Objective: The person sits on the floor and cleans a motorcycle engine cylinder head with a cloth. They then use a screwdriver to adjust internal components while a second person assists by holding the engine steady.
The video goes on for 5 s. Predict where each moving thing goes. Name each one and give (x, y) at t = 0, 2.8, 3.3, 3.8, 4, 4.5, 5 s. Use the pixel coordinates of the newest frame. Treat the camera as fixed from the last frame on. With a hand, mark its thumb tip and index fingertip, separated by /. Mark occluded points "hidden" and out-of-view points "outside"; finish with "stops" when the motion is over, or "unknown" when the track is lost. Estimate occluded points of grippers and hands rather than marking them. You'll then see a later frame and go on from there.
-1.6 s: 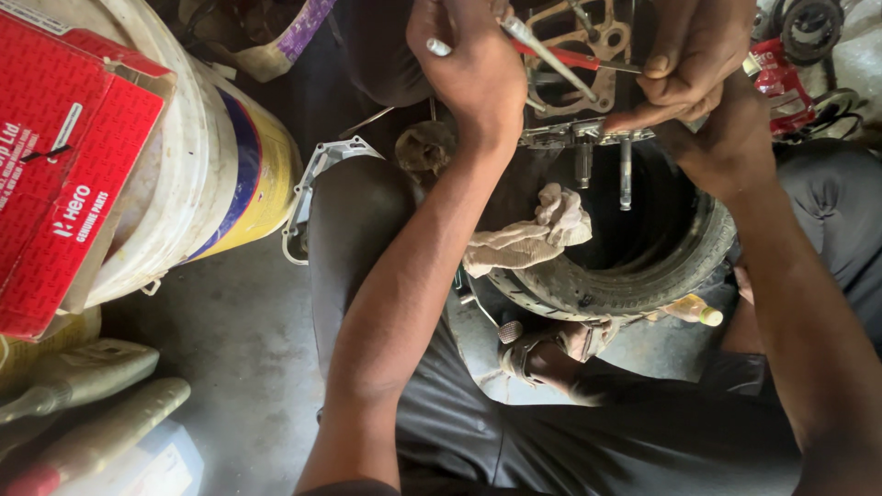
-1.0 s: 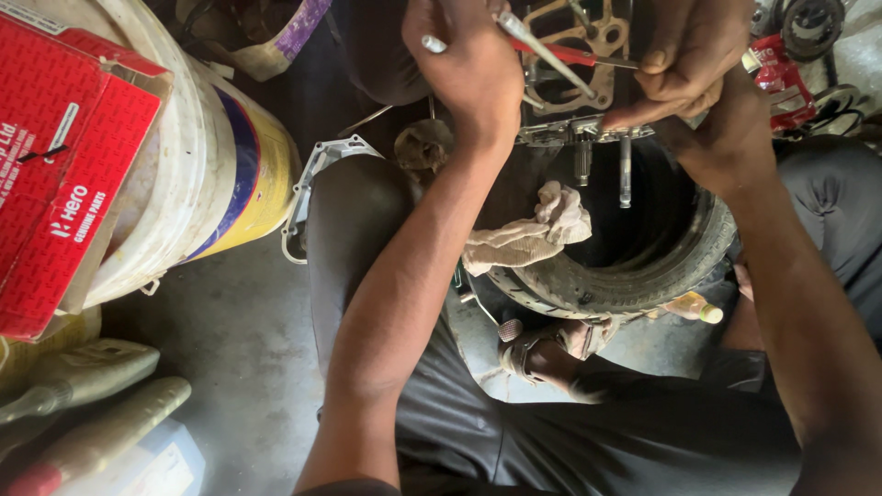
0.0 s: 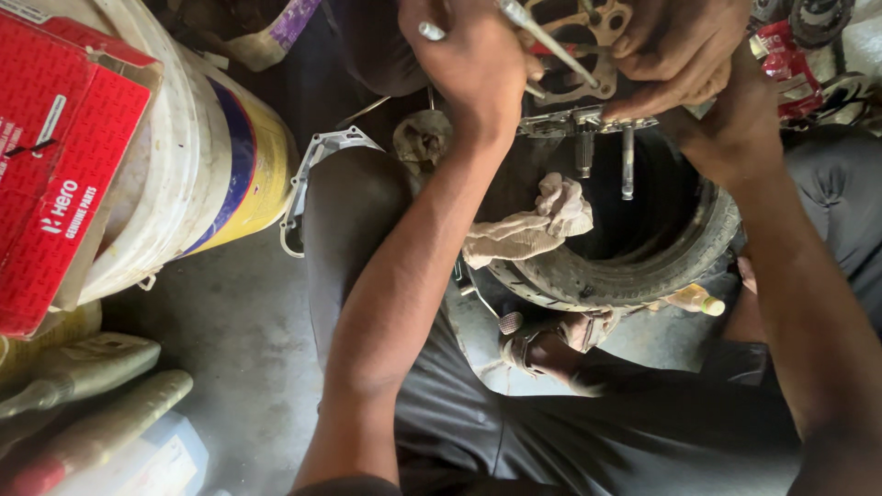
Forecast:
right hand: (655, 109)/(691, 52) (646, 102)/(659, 86) (664, 104)/(658, 89) (662, 108)/(662, 86) (670, 112)/(672, 84) (674, 117)/(675, 89) (660, 109)/(680, 78)

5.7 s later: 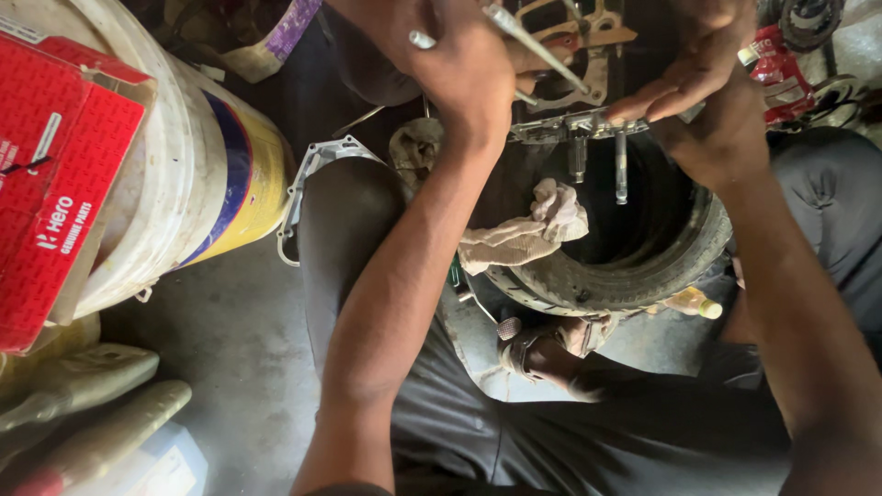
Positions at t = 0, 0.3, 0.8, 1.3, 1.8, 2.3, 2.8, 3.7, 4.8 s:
motorcycle engine block with long studs: (587, 88) (587, 92) (590, 91) (603, 88) (608, 84) stops
left hand: outside/(466, 9) outside/(462, 14) outside/(465, 10) outside outside outside outside outside outside

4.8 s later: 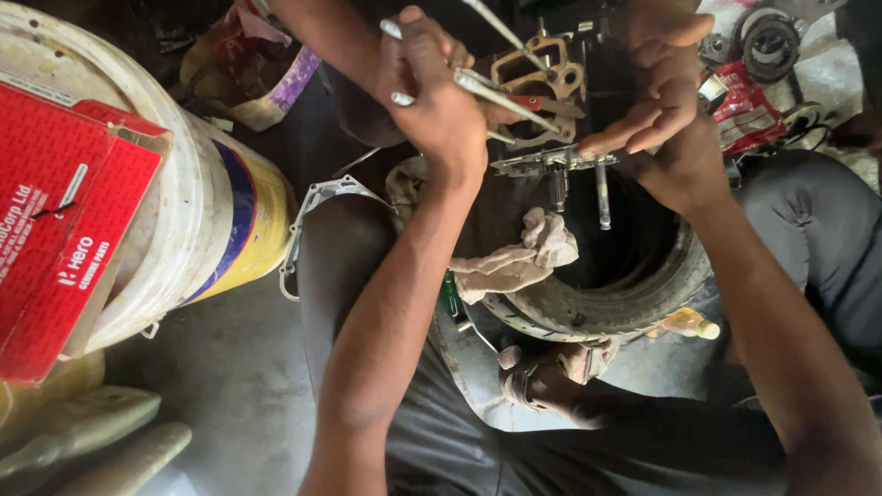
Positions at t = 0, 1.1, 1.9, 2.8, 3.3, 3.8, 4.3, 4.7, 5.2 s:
right hand: (629, 156)/(625, 128) (629, 155)/(627, 129) (628, 156)/(614, 138) (624, 153)/(623, 124) (614, 149)/(609, 126) (619, 146)/(623, 123) (618, 145)/(632, 101) (620, 146)/(640, 88) (618, 148)/(630, 90)

